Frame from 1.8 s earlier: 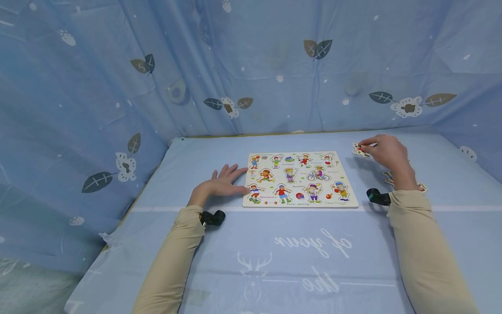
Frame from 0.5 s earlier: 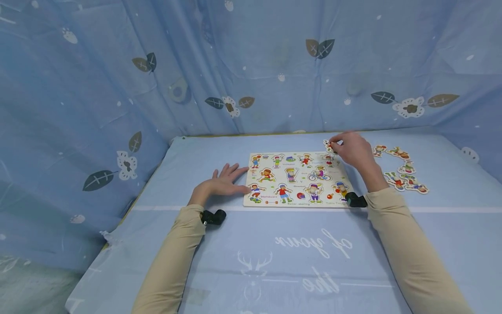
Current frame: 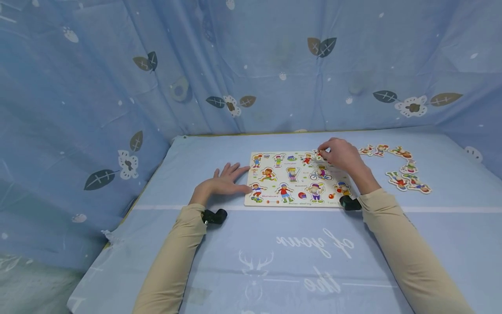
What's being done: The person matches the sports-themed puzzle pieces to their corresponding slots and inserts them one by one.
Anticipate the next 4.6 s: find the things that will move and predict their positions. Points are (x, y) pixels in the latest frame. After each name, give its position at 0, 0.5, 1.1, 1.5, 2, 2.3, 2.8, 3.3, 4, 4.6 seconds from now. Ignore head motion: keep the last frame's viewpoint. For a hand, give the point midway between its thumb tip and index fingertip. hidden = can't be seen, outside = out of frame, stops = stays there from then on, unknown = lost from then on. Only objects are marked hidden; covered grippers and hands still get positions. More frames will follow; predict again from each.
soccer player puzzle piece: (320, 154) (313, 154) (307, 151) (305, 154) (307, 159) stops
right hand: (317, 152) (313, 152) (307, 148) (305, 150) (304, 154) (307, 158) (309, 159) stops

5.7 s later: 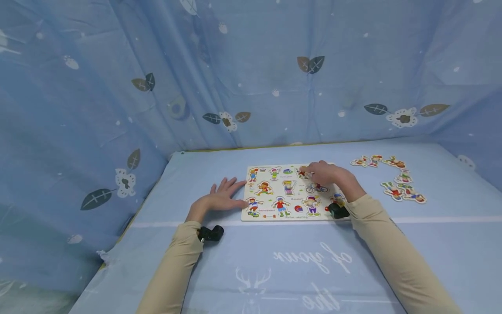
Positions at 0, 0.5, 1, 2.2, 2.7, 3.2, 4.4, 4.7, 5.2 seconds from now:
right hand: (303, 173) (302, 164) (313, 154) (349, 143) (354, 153) (359, 159) (358, 167) stops

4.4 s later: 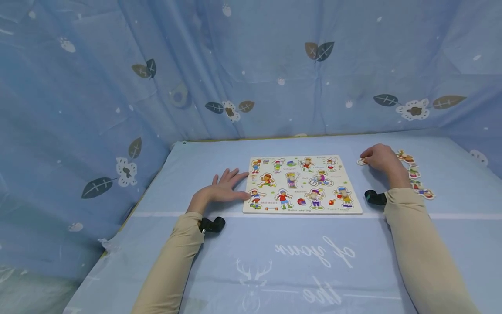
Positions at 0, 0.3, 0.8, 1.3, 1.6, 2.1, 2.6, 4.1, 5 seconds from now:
table tennis player puzzle piece: (363, 160) (361, 160) (361, 159) (360, 157) (359, 158) (351, 155) (343, 151) (333, 164) (332, 164)
right hand: (365, 159) (364, 157) (363, 156) (360, 157) (357, 158) (348, 154) (341, 149) (334, 164) (333, 165)

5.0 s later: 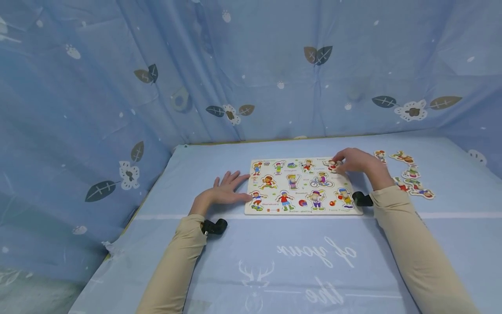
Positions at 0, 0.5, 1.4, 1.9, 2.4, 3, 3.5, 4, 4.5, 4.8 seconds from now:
red-capped child puzzle piece: (380, 155) (380, 155) (380, 155) (380, 155) (380, 155) (380, 155) (378, 156) (377, 158) (374, 153) (367, 147)
right hand: (334, 166) (332, 167) (341, 153) (352, 143) (373, 139) (381, 150) (381, 160) (380, 159) (377, 154) (370, 149)

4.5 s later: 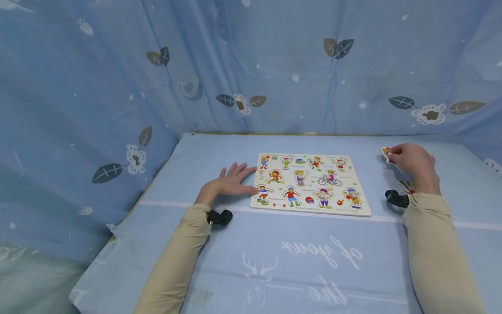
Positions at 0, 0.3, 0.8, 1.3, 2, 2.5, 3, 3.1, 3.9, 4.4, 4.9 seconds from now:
red-capped child puzzle piece: (387, 154) (382, 148) (368, 144) (362, 143) (353, 139) (341, 144) (318, 151) (314, 150) (288, 154) (269, 155) (265, 162)
right hand: (390, 156) (384, 151) (368, 146) (359, 144) (352, 138) (339, 144) (315, 150) (312, 150) (284, 152) (265, 154) (262, 162)

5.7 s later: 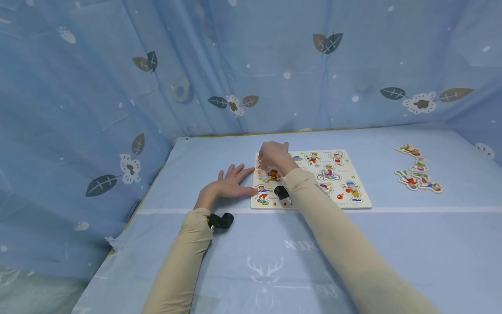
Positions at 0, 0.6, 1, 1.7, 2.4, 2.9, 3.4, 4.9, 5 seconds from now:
right hand: (260, 162) (260, 162) (258, 162) (265, 156) (279, 153) (291, 145) (330, 119) (420, 133) (422, 139)

